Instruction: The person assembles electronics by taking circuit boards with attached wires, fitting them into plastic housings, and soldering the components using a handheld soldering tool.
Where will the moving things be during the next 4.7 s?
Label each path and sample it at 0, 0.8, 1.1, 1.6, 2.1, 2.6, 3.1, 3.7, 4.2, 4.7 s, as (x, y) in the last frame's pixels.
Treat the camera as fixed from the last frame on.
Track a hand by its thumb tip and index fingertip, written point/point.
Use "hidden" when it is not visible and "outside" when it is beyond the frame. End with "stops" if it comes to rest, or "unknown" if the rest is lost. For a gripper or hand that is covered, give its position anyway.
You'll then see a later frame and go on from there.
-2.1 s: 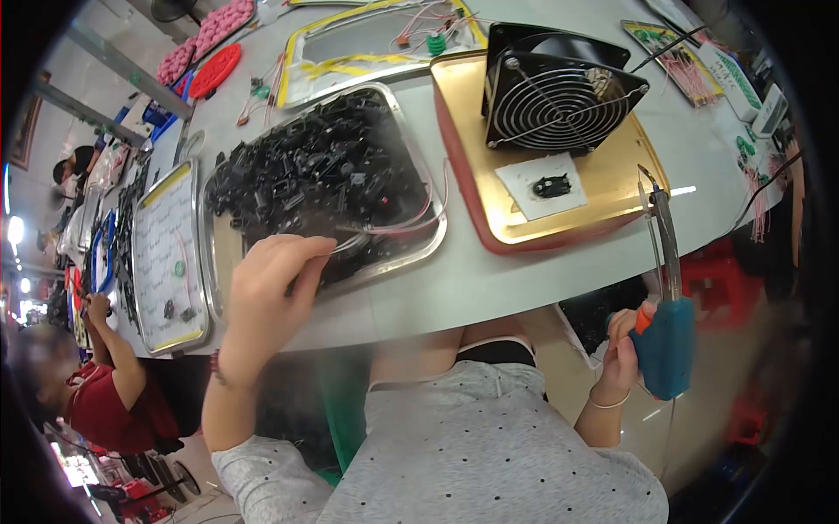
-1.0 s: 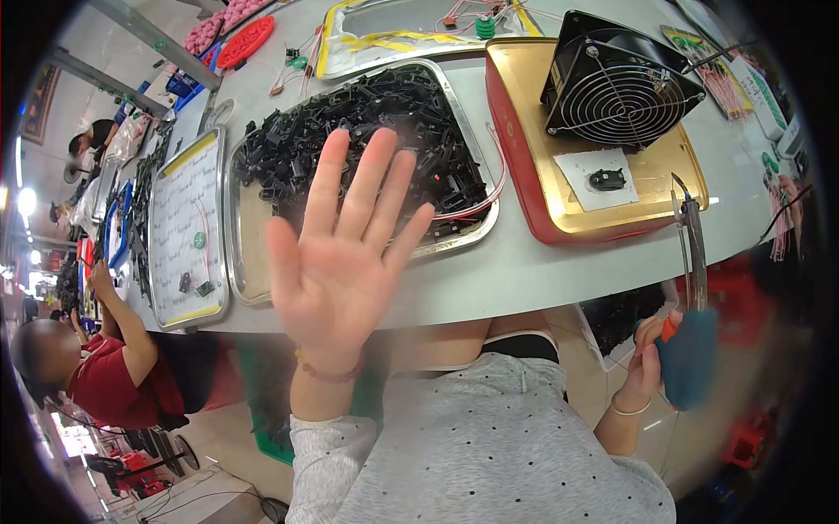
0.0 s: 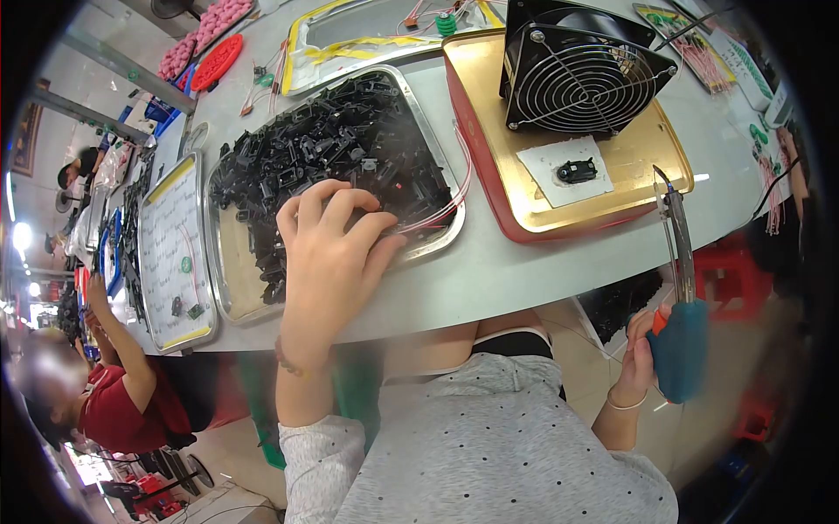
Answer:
green circuit board with wires: hidden (284, 256) (282, 285) (288, 252) (299, 251) (526, 155) (560, 161) (552, 153) (532, 163) (530, 163)
left hand: (387, 237)/(382, 219) (296, 250)/(297, 228) (276, 279)/(287, 260) (316, 260)/(282, 228) (324, 260)/(338, 244) (547, 180)/(531, 183) (568, 183)/(566, 179) (583, 175)/(573, 180) (529, 186)/(540, 179) (527, 186)/(541, 180)
right hand: (637, 344)/(659, 301) (633, 344)/(656, 299) (633, 342)/(656, 298) (634, 342)/(656, 299) (634, 345)/(655, 298) (632, 349)/(651, 312) (638, 339)/(649, 321) (635, 337)/(637, 334) (635, 341)/(656, 304) (637, 341)/(645, 323)

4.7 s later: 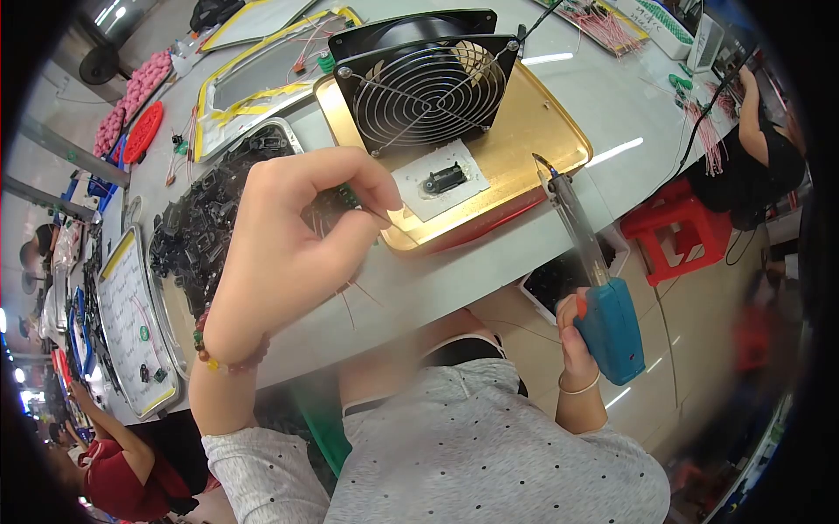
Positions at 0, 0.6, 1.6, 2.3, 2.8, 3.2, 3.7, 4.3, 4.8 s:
teal soldering gun: (603, 288) (602, 288) (561, 294) (561, 288) (562, 289) (563, 289) (584, 293) stops
green circuit board with wires: (346, 198) (375, 190) (389, 185) (392, 189) (393, 189) (394, 189) (393, 189) (391, 188) (394, 176)
left hand: (356, 217)/(374, 207) (408, 188)/(378, 196) (413, 173)/(407, 190) (412, 178)/(402, 190) (408, 172)/(398, 190) (408, 173)/(398, 190) (408, 175)/(398, 192) (406, 174)/(398, 186) (382, 204)/(397, 186)
right hand: (562, 327)/(570, 306) (559, 325)/(568, 309) (523, 335)/(535, 312) (520, 344)/(523, 315) (516, 342)/(522, 323) (516, 343)/(519, 326) (536, 320)/(537, 312) (531, 344)/(539, 312) (533, 345)/(539, 315)

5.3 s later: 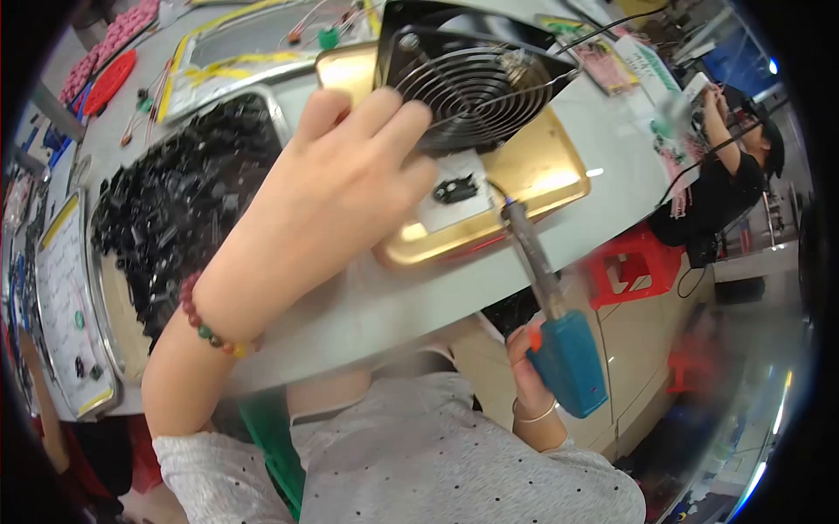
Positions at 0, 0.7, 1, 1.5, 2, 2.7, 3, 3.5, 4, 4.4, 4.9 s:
teal soldering gun: (560, 321) (536, 323) (539, 321) (544, 318) (553, 314) (548, 307) (547, 308) (558, 309) (565, 308) stops
left hand: (392, 190)/(405, 180) (392, 179)/(406, 169) (391, 177)/(400, 170) (389, 186)/(399, 175) (402, 200)/(403, 189) (402, 203)/(400, 193) (405, 205)/(405, 195) (406, 197)/(394, 192) (397, 196)/(391, 188) (408, 194)/(398, 189) (407, 195)/(397, 189)
right hand: (519, 354)/(512, 337) (498, 365)/(508, 334) (501, 362)/(512, 332) (498, 356)/(510, 332) (505, 347)/(513, 335) (506, 337)/(512, 329) (503, 346)/(512, 332) (516, 355)/(531, 316) (546, 336)/(544, 307) (546, 338)/(547, 310) (538, 335)/(529, 334)

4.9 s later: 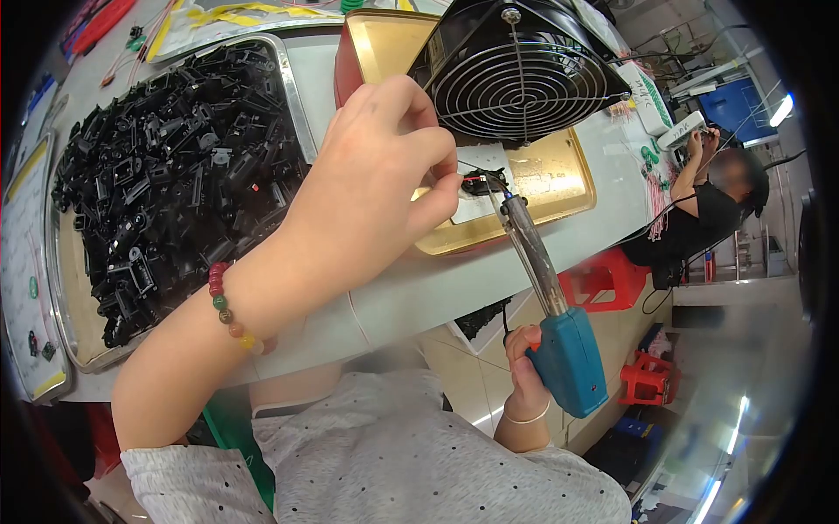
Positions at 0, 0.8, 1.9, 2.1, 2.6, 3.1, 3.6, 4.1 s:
green circuit board with wires: (426, 177) (426, 170) (425, 170) (425, 170) (427, 160) (430, 149) (432, 138) (260, 26)
black plastic housing: (484, 182) (484, 182) (484, 182) (484, 182) (484, 182) (484, 182) (484, 182) (439, 126)
left hand: (440, 179)/(431, 170) (440, 179)/(428, 170) (441, 179)/(430, 169) (442, 180)/(431, 170) (441, 178)/(432, 170) (444, 178)/(435, 168) (459, 152)/(410, 126) (342, 26)/outside
right hand: (526, 339)/(517, 337) (540, 343)/(535, 342) (532, 338)/(524, 330) (527, 350)/(537, 319) (520, 363)/(536, 325) (522, 363)/(538, 324) (516, 341)/(516, 339) (525, 342)/(534, 315)

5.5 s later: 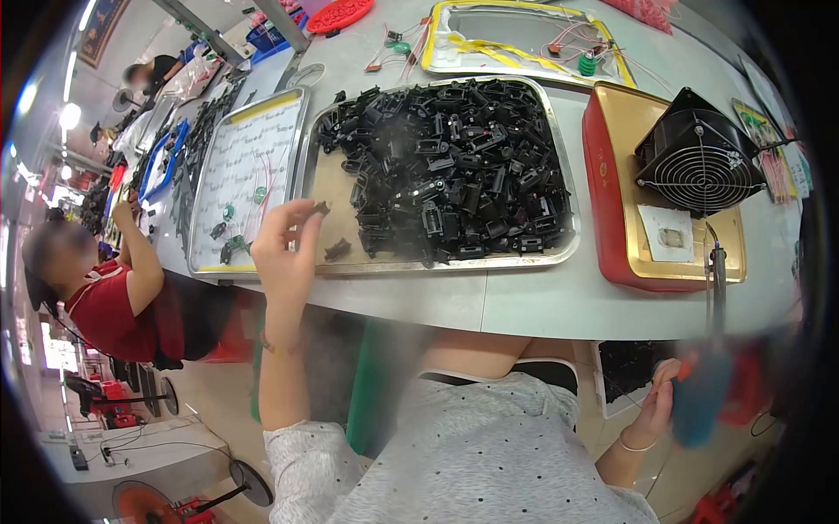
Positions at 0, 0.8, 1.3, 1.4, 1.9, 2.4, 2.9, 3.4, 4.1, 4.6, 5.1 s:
teal soldering gun: (709, 351) (707, 367) (692, 383) (696, 379) (712, 369) (720, 361) (734, 350) (731, 353) (699, 384) stops
black plastic housing: (321, 210) (473, 295) (679, 237) (679, 236) (681, 240) (684, 240) (677, 238) stops
green circuit board with wires: hidden hidden hidden hidden hidden hidden (595, 53) (587, 45) (545, 286) (547, 299) (552, 296)
left hand: (316, 217)/(311, 207) (467, 311)/(468, 292) (678, 239)/(679, 228) (676, 240)/(678, 230) (677, 244)/(684, 236) (665, 250)/(681, 234) (590, 60)/(585, 46) (593, 32)/(579, 31) (490, 268)/(495, 262) (520, 294)/(547, 280) (535, 290)/(550, 287)
right hand: (663, 389)/(686, 351) (674, 383)/(682, 361) (671, 387)/(679, 366) (672, 386)/(682, 364) (679, 378)/(699, 354) (686, 372)/(704, 350) (701, 365)/(719, 342) (697, 367)/(717, 344) (664, 388)/(684, 371) stops

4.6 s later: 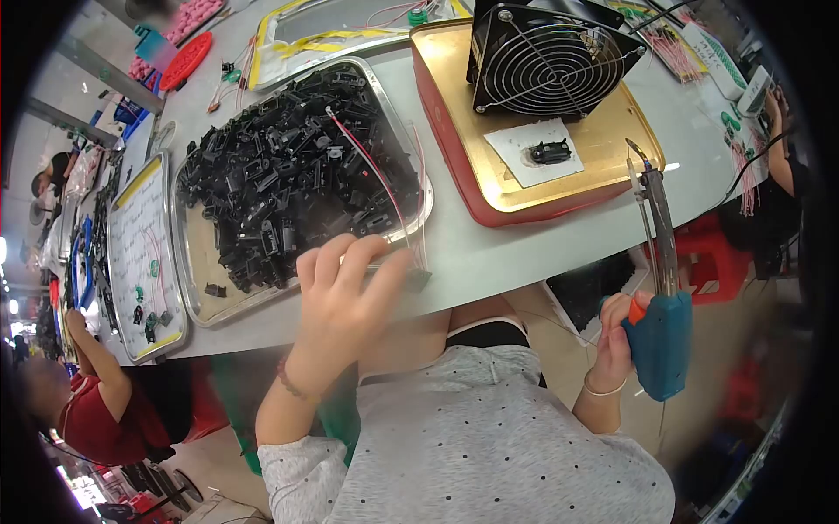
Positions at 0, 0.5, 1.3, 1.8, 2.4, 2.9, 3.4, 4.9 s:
teal soldering gun: (666, 300) (659, 300) (656, 297) (656, 298) (655, 299) (655, 298) (654, 302) (635, 286)
green circuit board with wires: (414, 275) (408, 272) (356, 256) (348, 248) (345, 254) (340, 253) (385, 203) (513, 153)
left hand: (387, 278)/(403, 256) (392, 271)/(400, 264) (394, 267)/(389, 261) (350, 262)/(340, 254) (353, 266)/(375, 250) (382, 260)/(361, 248) (414, 192)/(419, 188) (532, 149)/(506, 158)
right hand: (614, 328)/(637, 285) (608, 326)/(631, 287) (607, 328)/(629, 286) (610, 324)/(632, 287) (602, 328)/(625, 286) (605, 326)/(628, 290) (607, 328)/(620, 294) (585, 332)/(594, 312)

